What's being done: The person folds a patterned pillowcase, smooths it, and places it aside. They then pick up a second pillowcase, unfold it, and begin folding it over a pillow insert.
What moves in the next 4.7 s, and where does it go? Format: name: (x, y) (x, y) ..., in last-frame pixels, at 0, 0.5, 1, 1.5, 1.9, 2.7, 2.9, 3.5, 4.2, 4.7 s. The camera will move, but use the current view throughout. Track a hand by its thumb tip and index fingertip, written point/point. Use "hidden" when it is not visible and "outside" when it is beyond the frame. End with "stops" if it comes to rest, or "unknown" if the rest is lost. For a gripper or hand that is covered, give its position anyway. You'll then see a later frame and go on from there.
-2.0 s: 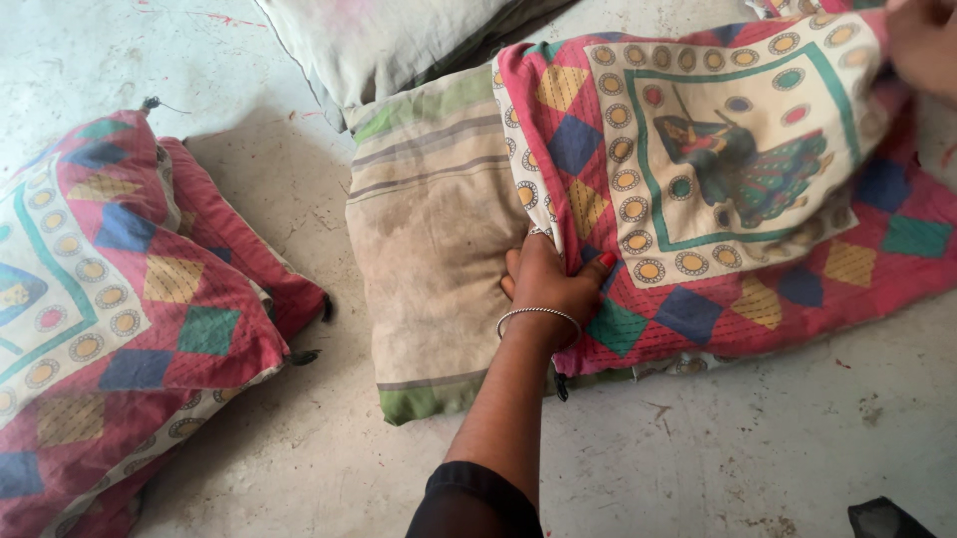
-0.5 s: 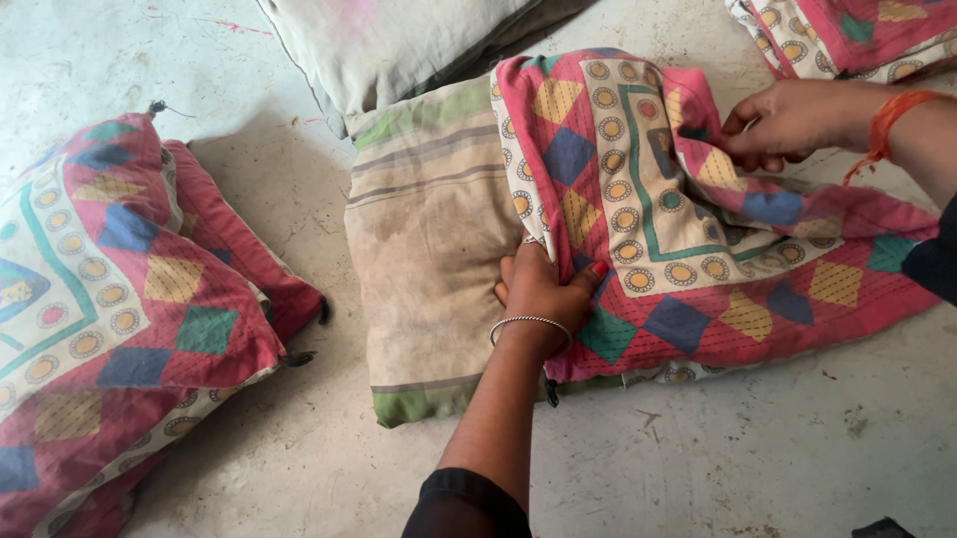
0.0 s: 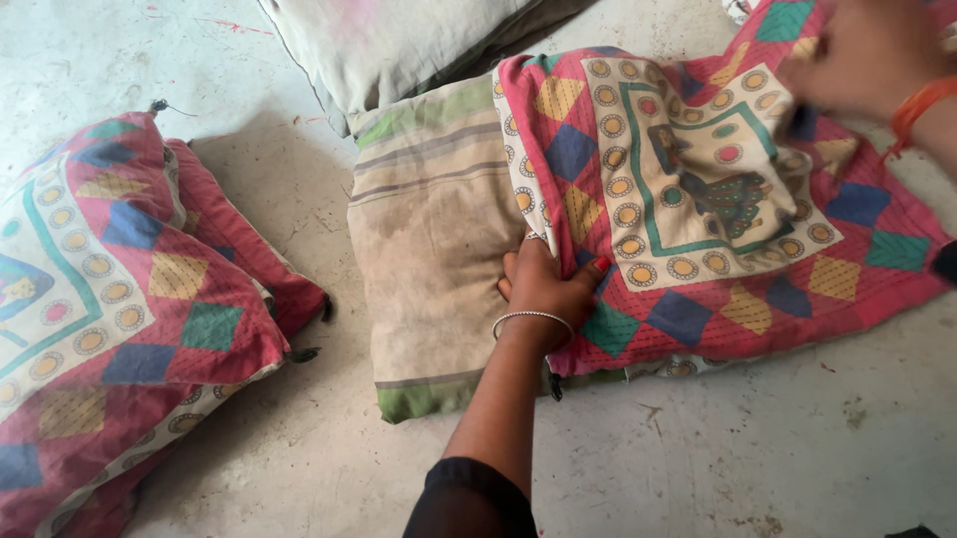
pink patterned pillowcase: (710, 194) (703, 204) (724, 236) (711, 220) (711, 203) (712, 230) (694, 229) (698, 221) (682, 233) (684, 192)
beige pillow insert with green stripes: (456, 251) (453, 259) (463, 267) (465, 275) (463, 271) (461, 266) (455, 271) (455, 266) (463, 289) (476, 259)
left hand: (605, 270)/(550, 242) (580, 262)/(566, 242) (580, 336)/(567, 315) (506, 404)/(560, 338) (536, 412)/(576, 323) (541, 338)/(548, 307) (558, 343)/(549, 331) (566, 362)/(551, 331) (481, 266)/(491, 250) (497, 234)/(480, 173)
right hand: (786, 70)/(810, 43) (750, 234)/(758, 165) (566, 386)/(579, 278) (608, 339)/(627, 301) (622, 342)/(656, 319) (597, 359)/(615, 352) (582, 362)/(600, 353) (591, 365)/(600, 352) (574, 218)/(599, 232) (519, 172)/(559, 132)

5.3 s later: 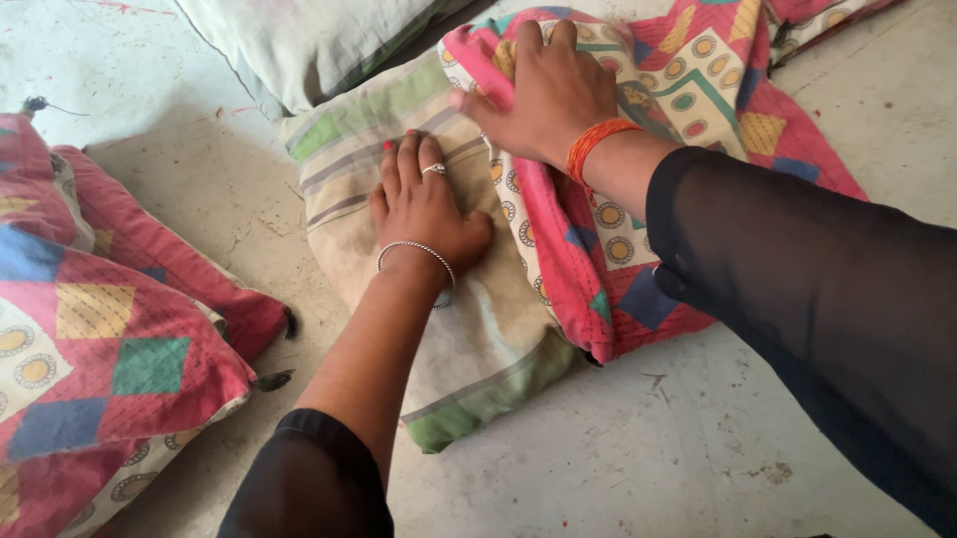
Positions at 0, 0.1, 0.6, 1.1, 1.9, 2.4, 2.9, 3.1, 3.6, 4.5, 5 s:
pink patterned pillowcase: (655, 149) (654, 150) (663, 169) (674, 184) (666, 179) (666, 185) (676, 187) (672, 194) (677, 216) (676, 217) (675, 209)
beige pillow insert with green stripes: (444, 262) (442, 262) (453, 257) (455, 277) (455, 275) (457, 284) (464, 301) (460, 313) (445, 327) (435, 306) (435, 306)
left hand: (473, 218)/(424, 134) (472, 218)/(425, 134) (456, 130)/(376, 61) (465, 170)/(404, 71) (466, 153)/(490, 104) (470, 157)/(479, 119) (475, 216)/(459, 112) (483, 229)/(508, 157) (480, 250)/(450, 193) (542, 298)/(530, 314) (526, 309)/(511, 328)
right hand: (472, 104)/(530, 44) (472, 117)/(529, 43) (528, 68)/(526, 41) (520, 84)/(514, 52) (478, 38)/(517, 53) (458, 77)/(478, 78) (509, 199)/(530, 144) (516, 223)/(519, 189) (551, 335)/(575, 307) (559, 377)/(550, 335) (572, 410)/(550, 335)

